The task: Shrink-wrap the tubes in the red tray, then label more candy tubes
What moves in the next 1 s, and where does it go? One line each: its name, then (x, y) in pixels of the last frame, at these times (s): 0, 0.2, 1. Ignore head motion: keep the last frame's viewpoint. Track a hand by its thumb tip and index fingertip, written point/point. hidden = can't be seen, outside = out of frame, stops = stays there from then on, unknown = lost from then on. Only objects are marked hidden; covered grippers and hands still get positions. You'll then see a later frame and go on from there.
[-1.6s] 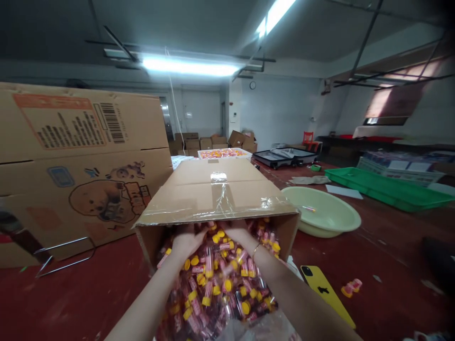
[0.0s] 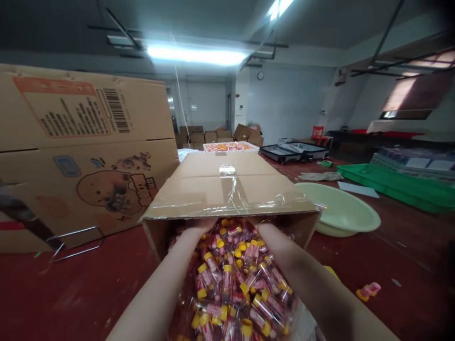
pile of pink candy tubes with yellow caps: (231, 279) (229, 295) (232, 329)
left hand: (222, 216)/(214, 207) (221, 232)/(210, 220) outside/(217, 315)

